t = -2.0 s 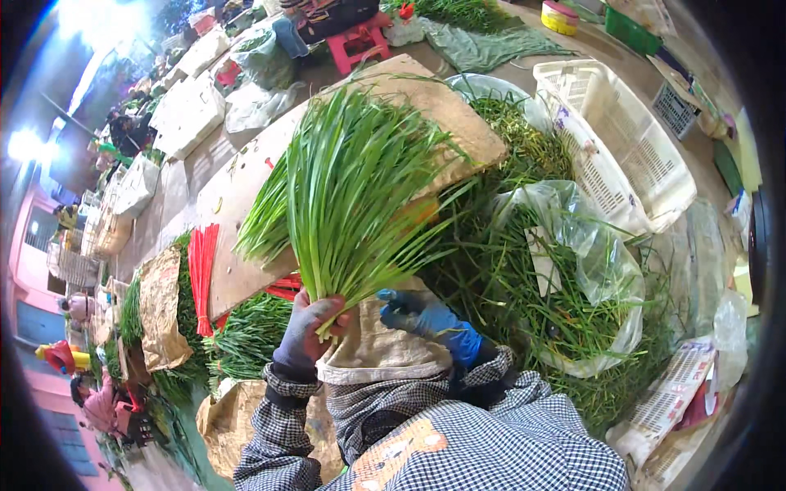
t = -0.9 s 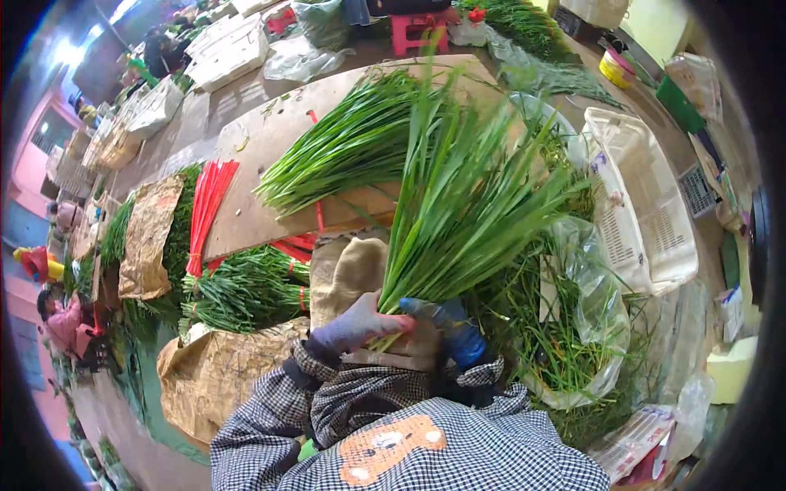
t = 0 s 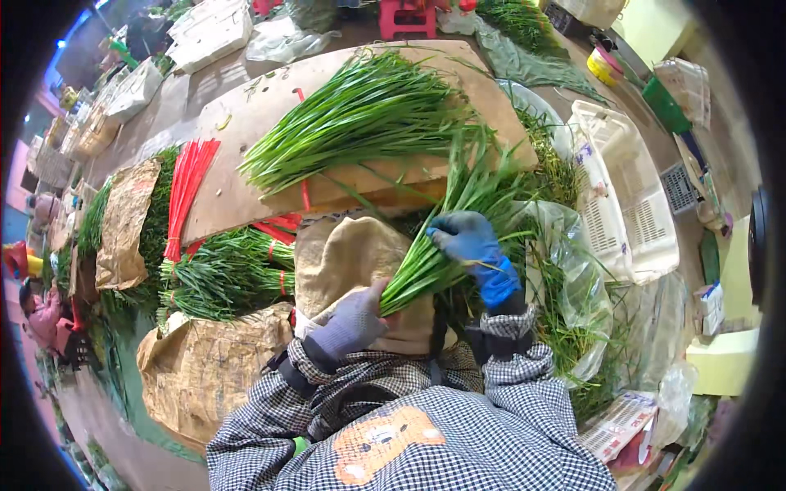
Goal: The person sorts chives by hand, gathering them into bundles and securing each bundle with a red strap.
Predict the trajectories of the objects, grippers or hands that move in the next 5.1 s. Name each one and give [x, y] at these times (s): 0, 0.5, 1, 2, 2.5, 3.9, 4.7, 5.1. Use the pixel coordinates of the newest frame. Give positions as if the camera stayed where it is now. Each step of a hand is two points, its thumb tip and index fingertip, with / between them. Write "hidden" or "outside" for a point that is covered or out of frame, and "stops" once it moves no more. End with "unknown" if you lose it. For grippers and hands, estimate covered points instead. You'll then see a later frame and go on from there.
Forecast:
small handful of chives: [448, 227] [443, 232] [443, 227] [369, 153] hidden hidden hidden hidden
large bundle of chives: [352, 118] [352, 118] [352, 118] [352, 118] [352, 118] [317, 127] stops
left hand: [391, 319]/[390, 286] [392, 318]/[394, 283] [402, 315]/[403, 279] [310, 204]/[304, 187] [208, 194]/[216, 184] [304, 191]/[293, 132] [298, 172]/[293, 125] [303, 173]/[295, 126]
right hand: [435, 228]/[433, 219] [551, 247]/[549, 244] [520, 279]/[520, 267] [335, 212]/[332, 207] [335, 198]/[337, 196] [406, 233]/[410, 232] [358, 229]/[350, 208] [331, 221]/[325, 211]

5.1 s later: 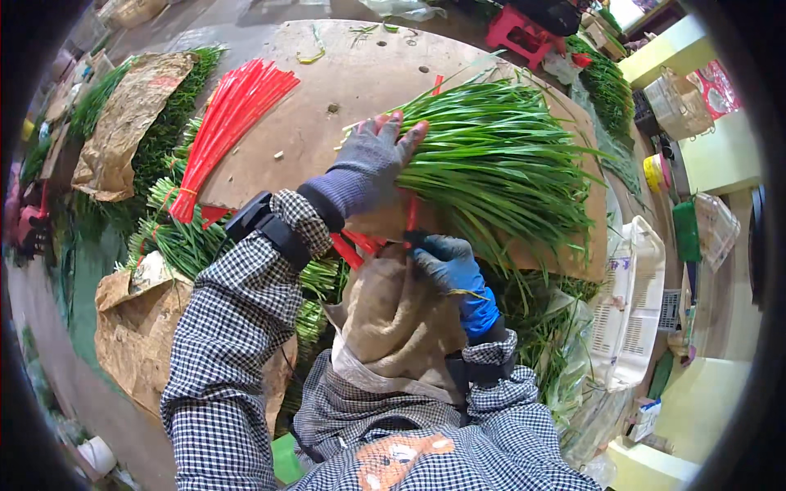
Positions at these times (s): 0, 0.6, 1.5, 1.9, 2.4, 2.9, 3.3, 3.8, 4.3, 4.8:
large bundle of chives: [481, 162] [483, 161] [480, 150] [482, 149] [487, 178] [482, 182] [485, 211] [493, 206] [503, 208] [508, 216]
red strap: [411, 216] [435, 219] [435, 196] [431, 196] [429, 122] [437, 122] [425, 162] [470, 167] [442, 221] [442, 225]
left hand: [396, 176]/[422, 119] [398, 185]/[423, 124] [426, 200]/[444, 136] [428, 184]/[435, 91] [424, 220]/[438, 138] [440, 235]/[449, 153] [433, 263]/[448, 188] [446, 252]/[447, 154] [441, 251]/[445, 168] [425, 262]/[441, 170]
right hand: [414, 255]/[408, 237] [438, 230]/[439, 222] [459, 146]/[457, 140] [444, 134]/[446, 127] [473, 151]/[471, 147] [447, 123]/[453, 103] [412, 132]/[413, 125] [477, 164]/[479, 163] [474, 267]/[476, 257] [439, 285]/[449, 270]

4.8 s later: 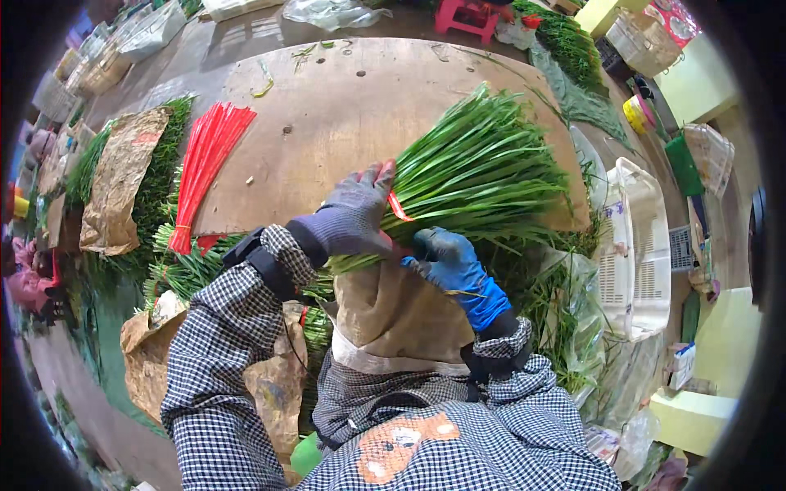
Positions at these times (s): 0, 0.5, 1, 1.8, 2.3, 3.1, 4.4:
large bundle of chives: [457, 184] [458, 185] [451, 181] [449, 193] [450, 186] [443, 185] [434, 200]
red strap: [397, 207] [390, 197] [399, 229] [391, 231] [393, 220] stops
left hand: [391, 245]/[385, 159] [390, 243]/[384, 161] [399, 243]/[399, 204] [382, 251]/[370, 202] [388, 245]/[371, 198] [396, 240]/[385, 184] [320, 231]/[293, 204]
right hand: [410, 264]/[416, 248] [410, 255]/[414, 247] [397, 221]/[395, 213] [381, 216]/[384, 211] [394, 208]/[391, 196] [396, 237]/[403, 209] [394, 232]/[405, 228]

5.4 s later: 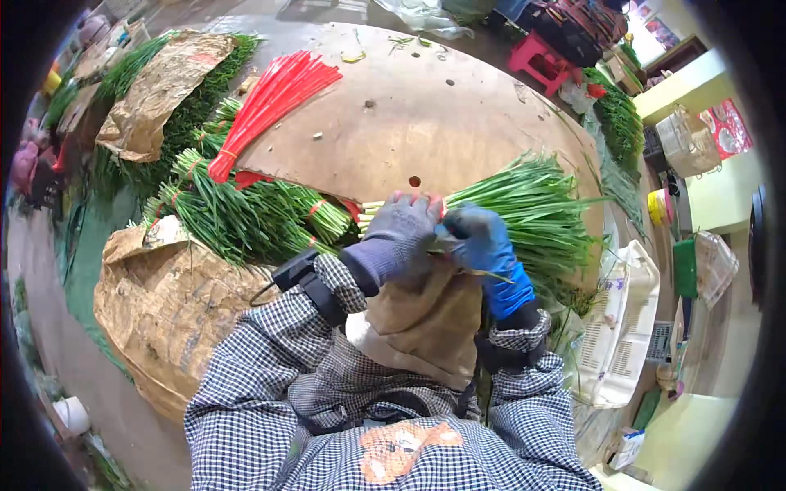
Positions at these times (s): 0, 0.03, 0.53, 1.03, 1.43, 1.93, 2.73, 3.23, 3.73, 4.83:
large bundle of chives: [497, 221] [500, 220] [493, 216] [488, 217] [489, 211] [492, 217] [483, 215] [477, 218] [488, 216] [480, 213]
red strap: [443, 211] [447, 220] [427, 204] [448, 227] [438, 235] [439, 226] [423, 216] [419, 207] [420, 225] [425, 215]
left hand: [431, 255]/[438, 202] [434, 256]/[439, 203] [439, 267]/[442, 218] [433, 256]/[430, 181] [428, 255]/[446, 196] [422, 253]/[435, 196] [410, 241]/[421, 197] [408, 250]/[417, 199] [421, 247]/[421, 217] [431, 254]/[426, 215]
right hand: [441, 229]/[451, 229] [445, 225]/[455, 225] [396, 166]/[405, 163] [464, 210]/[472, 210] [450, 254]/[459, 241] [446, 240]/[448, 233] [423, 242]/[428, 235] [410, 278]/[416, 274] [420, 216]/[415, 204] [425, 233]/[434, 215]

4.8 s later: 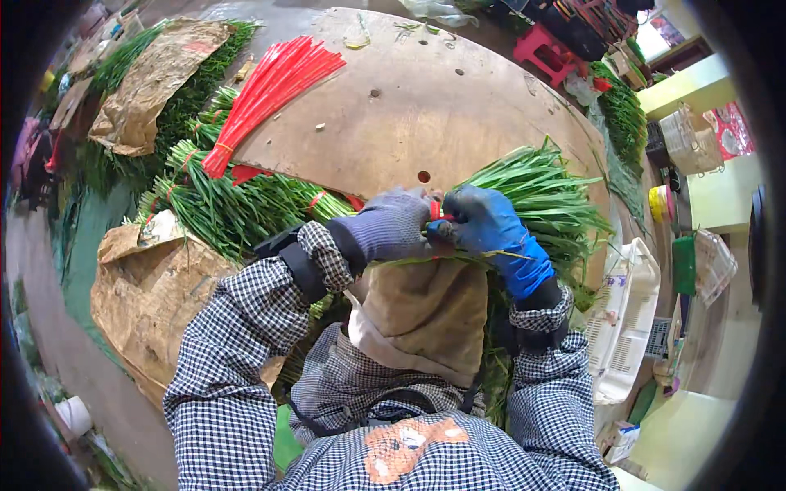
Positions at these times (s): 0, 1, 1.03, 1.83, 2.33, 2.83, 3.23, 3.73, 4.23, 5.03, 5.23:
large bundle of chives: [491, 211] [475, 212] [476, 212] [479, 220] [471, 223] [471, 225] [471, 225] [468, 231] [471, 230] stops
red strap: [435, 212] [442, 222] [442, 223] [438, 233] [434, 235] [432, 235] [434, 237] [440, 226] [436, 224] stops
left hand: [441, 253]/[434, 211] [386, 270]/[375, 254] [386, 270]/[375, 253] [383, 275]/[388, 249] [371, 278]/[377, 248] [364, 276]/[374, 244] [358, 264]/[357, 238] [317, 236]/[316, 212] [350, 213]/[351, 202] [279, 413]/[265, 389] [332, 337]/[305, 270]
right hand: [435, 232]/[444, 212] [435, 188]/[441, 184] [435, 190]/[442, 186] [435, 211]/[443, 206] [435, 219]/[445, 216] [435, 218]/[442, 214] [435, 225]/[443, 222] [437, 250]/[441, 248] [435, 249]/[441, 246] [434, 237]/[437, 232] [434, 237]/[435, 230]

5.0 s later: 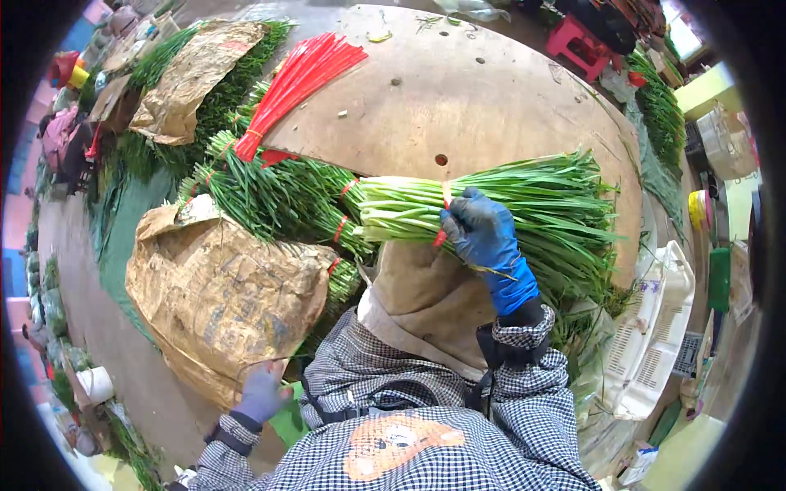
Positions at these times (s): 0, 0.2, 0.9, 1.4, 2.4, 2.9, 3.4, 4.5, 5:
large bundle of chives: [485, 211] [487, 209] [495, 204] [495, 204] [549, 275] [465, 195] [471, 25] [463, 16] [485, 196]
red strap: [445, 211] [444, 210] [442, 215] [448, 207] [547, 309] [518, 350] [523, 188] [536, 182] [540, 231]
left hand: [291, 388]/[281, 364] [339, 310]/[314, 241] [421, 235]/[445, 179] [430, 215]/[446, 180] [447, 257]/[475, 266] [379, 171]/[410, 172] [288, 120]/[314, 117] [263, 113]/[282, 107] [320, 88]/[311, 49]
right hand: [445, 218]/[448, 213] [444, 217]/[447, 211] [437, 232]/[452, 216] [439, 224]/[453, 216] [554, 349]/[556, 350] [550, 337]/[544, 338] [549, 177]/[540, 181] [561, 171]/[561, 184] [546, 195]/[550, 201]

